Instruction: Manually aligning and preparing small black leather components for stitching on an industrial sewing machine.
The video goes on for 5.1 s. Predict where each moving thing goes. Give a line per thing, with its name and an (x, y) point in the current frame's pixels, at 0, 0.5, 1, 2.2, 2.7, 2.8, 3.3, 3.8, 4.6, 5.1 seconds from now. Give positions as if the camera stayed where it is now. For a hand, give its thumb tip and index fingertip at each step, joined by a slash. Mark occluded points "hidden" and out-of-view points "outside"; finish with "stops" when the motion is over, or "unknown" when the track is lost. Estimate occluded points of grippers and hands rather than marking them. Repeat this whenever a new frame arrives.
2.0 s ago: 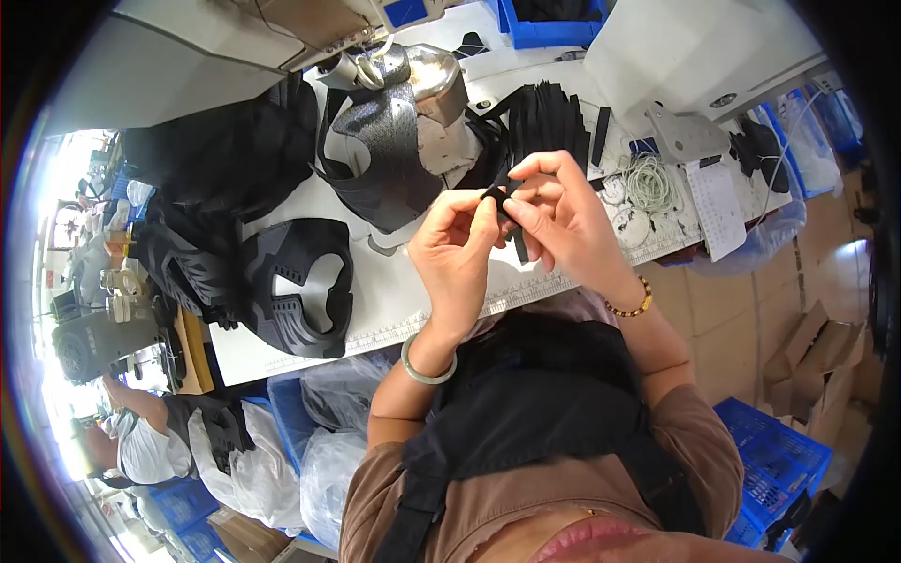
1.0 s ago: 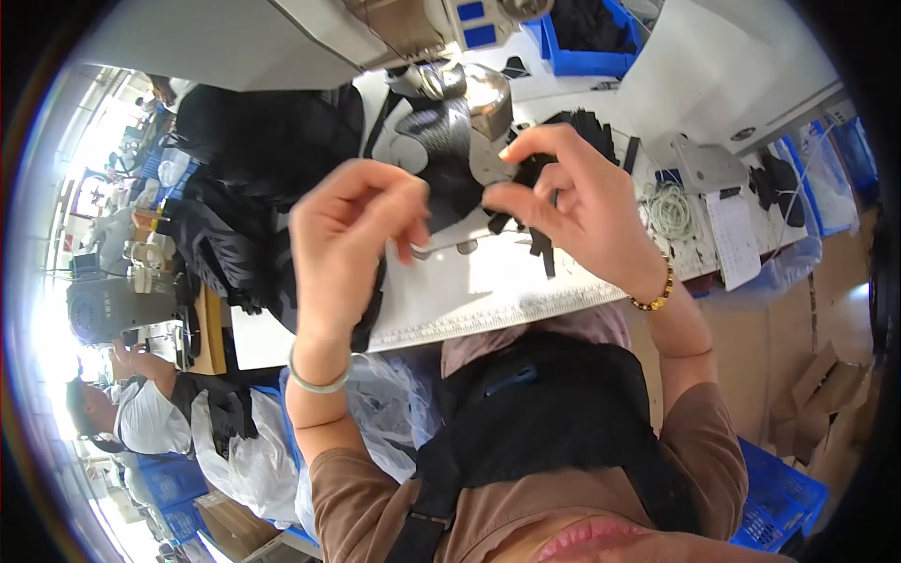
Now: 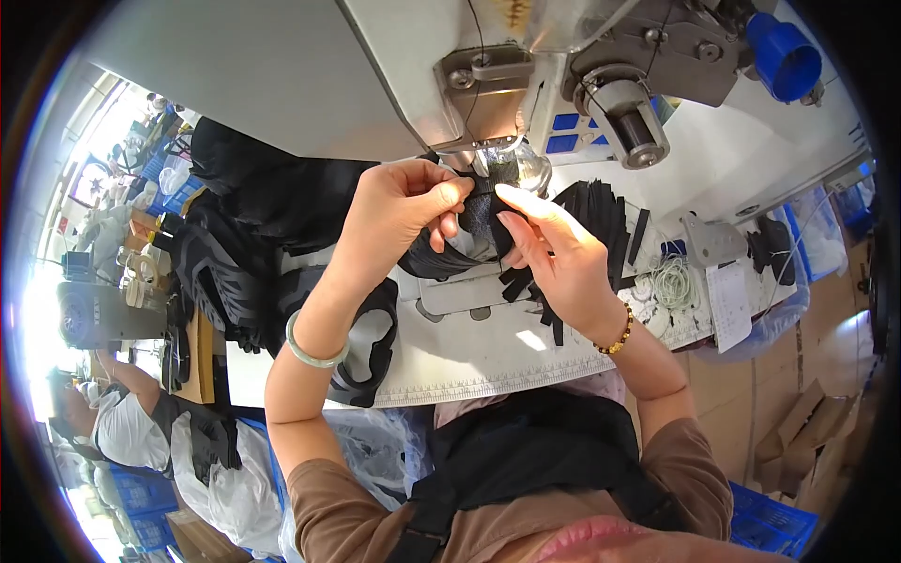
black shoe upper: (462, 236) (461, 228) (467, 238) (462, 243) (477, 251) (471, 259) (388, 379) (404, 406) (424, 420) (194, 409)
left hand: (462, 177)/(460, 192) (471, 175)/(468, 178) (466, 175)/(472, 176) (458, 167)/(463, 171) (456, 166)/(459, 169) (457, 180)/(457, 189) (344, 441)/(352, 439) (465, 359)/(480, 351) (511, 406)/(532, 394) (154, 382)/(152, 364)
right hand: (508, 232)/(501, 190) (505, 234)/(501, 193) (511, 223)/(504, 189) (512, 218)/(532, 203) (541, 208)/(564, 214) (533, 214)/(538, 199) (411, 326)/(420, 298) (456, 367)/(445, 340) (511, 412)/(510, 376) (265, 404)/(235, 400)

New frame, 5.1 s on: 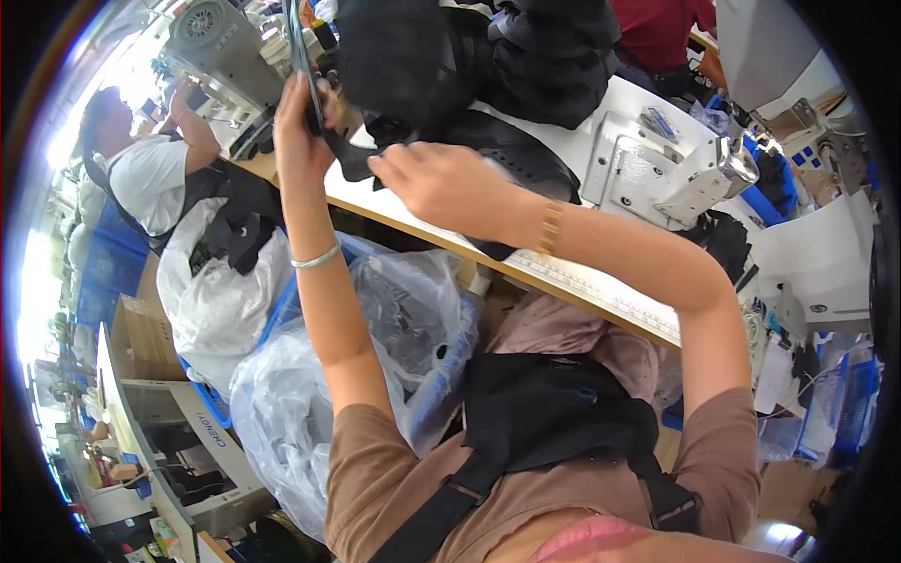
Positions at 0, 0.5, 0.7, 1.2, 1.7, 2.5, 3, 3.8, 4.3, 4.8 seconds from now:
black shoe upper: (345, 127) (406, 106) (395, 103) (402, 101) (404, 97) (406, 100) (392, 86) (480, 78) stops
black shoe upper: (518, 158) (518, 158) (518, 158) (518, 158) (518, 158) (518, 158) (518, 158) (624, 213) (629, 190) (636, 173)
black shoe upper: hidden hidden hidden hidden hidden hidden hidden (595, 242) (603, 217) (560, 108)
left hand: (295, 87)/(312, 70) (357, 110)/(367, 109) (348, 99)/(355, 99) (351, 100)/(354, 106) (351, 99)/(351, 108) (353, 101)/(357, 110) (347, 89)/(350, 89) (645, 181)/(641, 157) (618, 151)/(614, 149) (449, 26)/(437, 15)
right hand: (408, 189)/(382, 162) (384, 208)/(380, 190) (391, 203)/(377, 175) (400, 198)/(391, 173) (401, 190)/(394, 169) (403, 194)/(398, 178) (415, 196)/(415, 178) (663, 217)/(644, 213) (652, 189)/(632, 194) (675, 189)/(656, 175)

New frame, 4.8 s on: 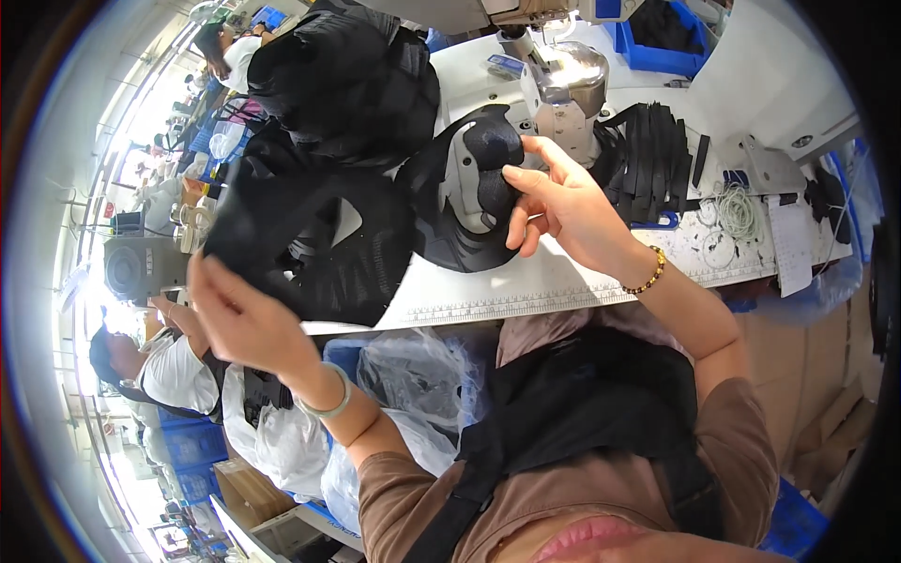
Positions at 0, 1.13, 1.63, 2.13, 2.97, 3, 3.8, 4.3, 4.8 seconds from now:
black shoe upper: (458, 190) (546, 138) (552, 122) stops
black shoe upper: (313, 242) (411, 217) (411, 217) (406, 230) (424, 207) stops
short black webbing strip: (700, 160) (700, 160) (700, 160) (697, 154) (644, 210) (641, 210) (616, 187) (614, 206) (600, 165)
left hand: (210, 258)/(203, 249) (509, 50)/(519, 74) (451, 158)/(442, 149) (447, 277)/(438, 257) (617, 197)/(634, 175) (619, 200)/(630, 177) (607, 198)/(606, 186) (602, 201)/(601, 204) (571, 161)/(571, 166)
right hand: (517, 164)/(503, 152) (579, 107)/(579, 124) (640, 160)/(640, 157) (694, 161)/(708, 162) (656, 200)/(647, 194) (655, 201)/(647, 194) (630, 193)/(627, 187) (630, 214)/(616, 171) (616, 190)/(614, 143)

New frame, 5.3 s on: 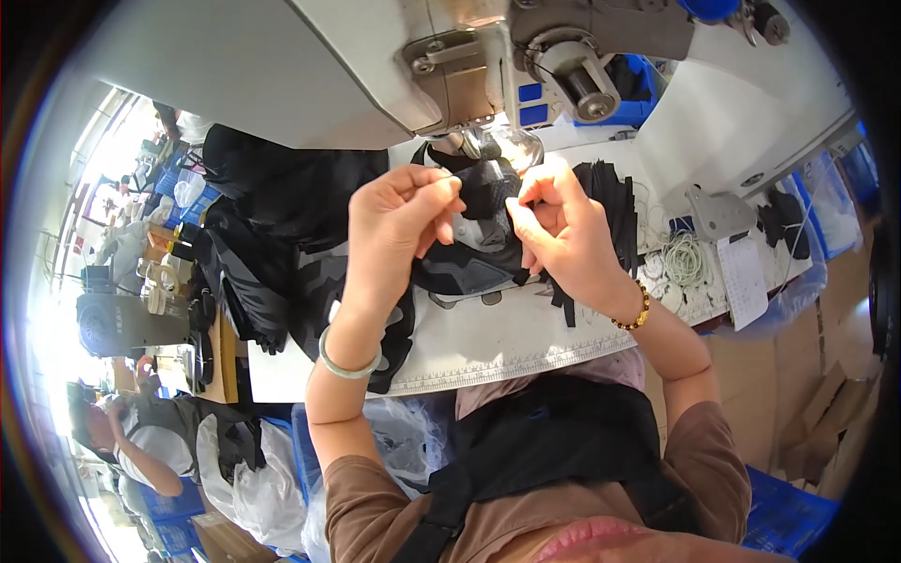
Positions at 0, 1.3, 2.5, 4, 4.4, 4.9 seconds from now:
black shoe upper: (476, 225) (460, 216) (456, 218) (473, 233) (473, 245) (354, 326)
short black webbing strip: (481, 183) (472, 170) (471, 166) (473, 162) (478, 180) hidden
left hand: (449, 182)/(454, 185) (457, 172)/(460, 183) (457, 161)/(462, 163) (451, 154)/(455, 162) (452, 172)/(447, 186) (292, 329)/(266, 304)
right hand: (512, 214)/(526, 198) (510, 221)/(490, 177) (504, 229)/(493, 166) (510, 220)/(532, 206) (531, 206)/(535, 186) (365, 276)/(375, 251)

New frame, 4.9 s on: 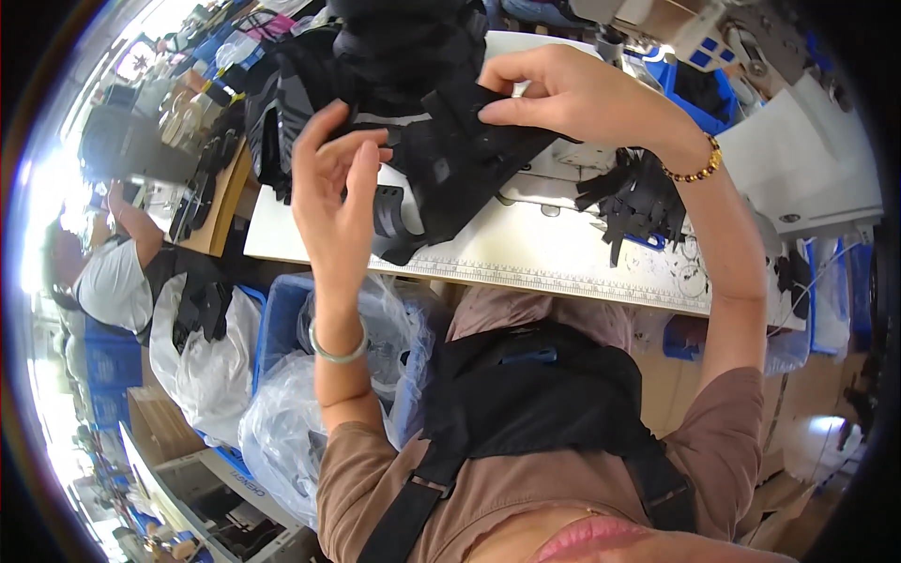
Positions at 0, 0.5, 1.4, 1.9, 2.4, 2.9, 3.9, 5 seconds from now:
black shoe upper: (458, 162) (493, 171) (534, 152) (211, 169) (251, 193) (285, 152) (291, 126) (291, 126)
black shoe upper: (387, 218) (387, 218) (387, 218) (387, 218) (387, 218) (387, 218) (387, 218) (557, 133)
left hand: (377, 145)/(355, 113) (489, 172)/(494, 171) (429, 166)/(382, 167) (186, 169)/(221, 137) (216, 201)/(218, 182) (244, 154)/(251, 151) (245, 128)/(241, 135) (579, 56)/(571, 66)
right hand: (490, 120)/(503, 106) (509, 146)/(501, 125) (581, 133)/(585, 105) (258, 250)/(244, 253) (305, 266)/(301, 258) (300, 248)/(300, 238) (331, 289)/(313, 264) (616, 121)/(613, 127)

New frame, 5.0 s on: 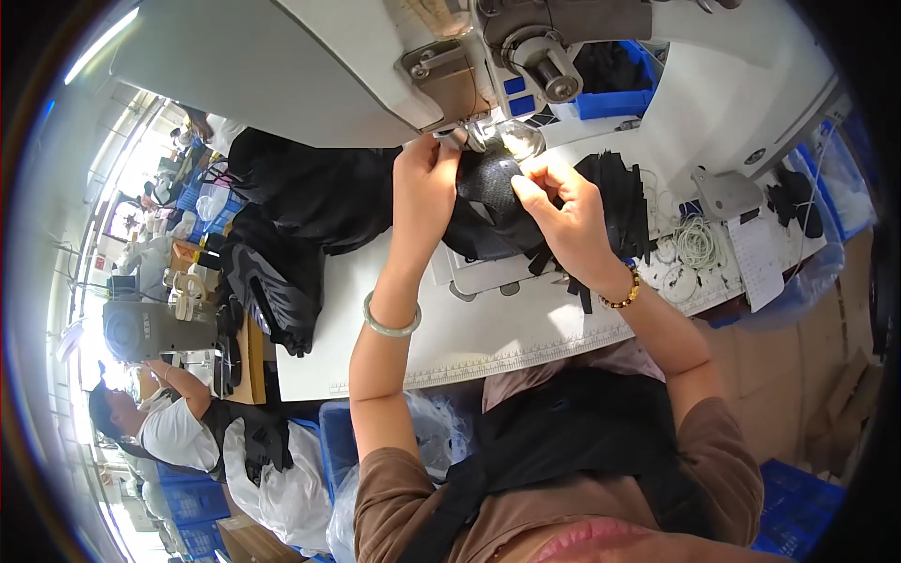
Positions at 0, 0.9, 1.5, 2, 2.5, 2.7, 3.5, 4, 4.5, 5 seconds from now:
black shoe upper: (490, 204) (473, 196) (480, 219) stops
short black webbing strip: hidden (646, 242) (629, 279) (595, 257) (584, 249) (575, 257) (549, 247) (484, 172) (483, 166) (489, 166)
left hand: (453, 139)/(456, 149) (465, 226)/(458, 210) (591, 266)/(617, 241) (591, 263)/(594, 244) (578, 255)/(578, 245) (561, 254)/(568, 254) (524, 252)/(523, 256) (454, 176)/(459, 186) (461, 167)/(464, 180) (472, 162)/(475, 172)
right hand: (515, 187)/(518, 190) (643, 239)/(652, 228) (628, 258)/(628, 256) (602, 253)/(601, 248) (591, 250)/(598, 232) (592, 265)/(591, 231) (561, 265)/(549, 233) (518, 200)/(536, 191) (521, 212)/(504, 170) (522, 208)/(505, 171)

